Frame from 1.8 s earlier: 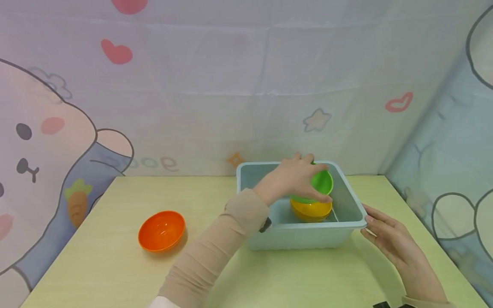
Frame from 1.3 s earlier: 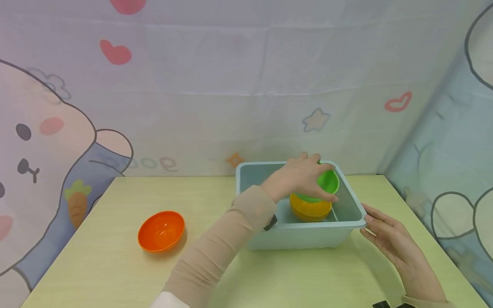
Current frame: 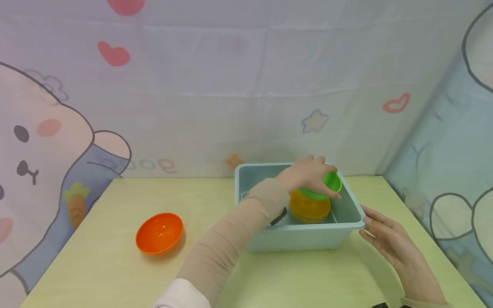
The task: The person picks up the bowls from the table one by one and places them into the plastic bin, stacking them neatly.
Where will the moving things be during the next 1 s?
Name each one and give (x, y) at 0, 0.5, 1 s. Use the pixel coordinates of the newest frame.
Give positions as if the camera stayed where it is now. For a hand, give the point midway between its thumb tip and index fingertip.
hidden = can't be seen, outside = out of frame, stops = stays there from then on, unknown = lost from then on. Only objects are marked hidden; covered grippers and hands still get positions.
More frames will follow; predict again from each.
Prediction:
green bowl: (321, 184) (319, 189) (318, 194)

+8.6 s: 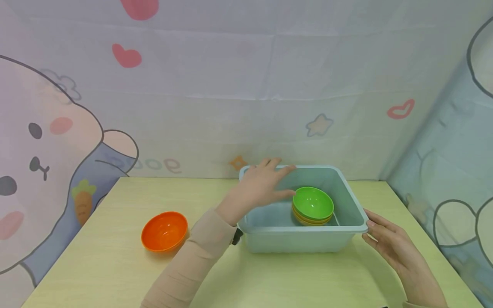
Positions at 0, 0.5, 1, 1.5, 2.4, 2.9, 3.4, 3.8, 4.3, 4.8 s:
left hand: (291, 179) (280, 180) (267, 185) (255, 192) (231, 201) (213, 205) (199, 209) (194, 215) (192, 216) (190, 217)

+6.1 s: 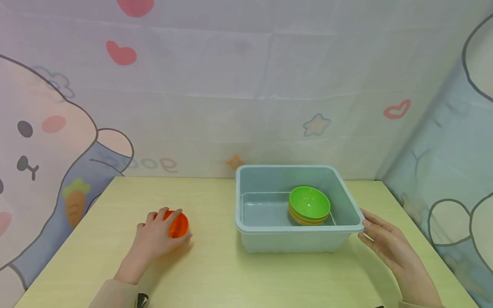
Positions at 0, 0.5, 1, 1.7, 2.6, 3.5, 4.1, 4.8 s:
orange bowl: (167, 228) (175, 226) (180, 222) (189, 210) (198, 198) (211, 183) (221, 177) (237, 173)
left hand: (188, 217) (195, 216) (199, 212) (208, 203) (217, 194) (228, 181) (239, 175) (253, 173)

